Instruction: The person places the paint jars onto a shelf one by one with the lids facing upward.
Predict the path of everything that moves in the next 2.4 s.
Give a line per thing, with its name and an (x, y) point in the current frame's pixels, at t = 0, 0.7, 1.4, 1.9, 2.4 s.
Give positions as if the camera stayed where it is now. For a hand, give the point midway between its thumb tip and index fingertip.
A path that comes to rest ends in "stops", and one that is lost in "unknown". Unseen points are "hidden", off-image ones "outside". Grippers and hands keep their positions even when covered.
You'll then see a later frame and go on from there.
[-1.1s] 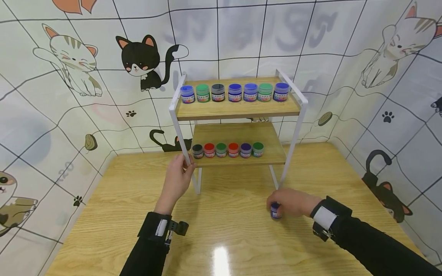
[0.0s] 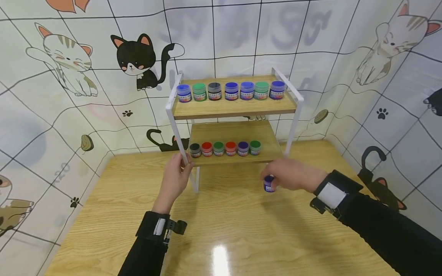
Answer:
small blue paint jar: (269, 184) (264, 154) (268, 144) (266, 148) (266, 148)
right hand: (269, 185) (264, 155) (273, 135) (272, 139) (271, 141)

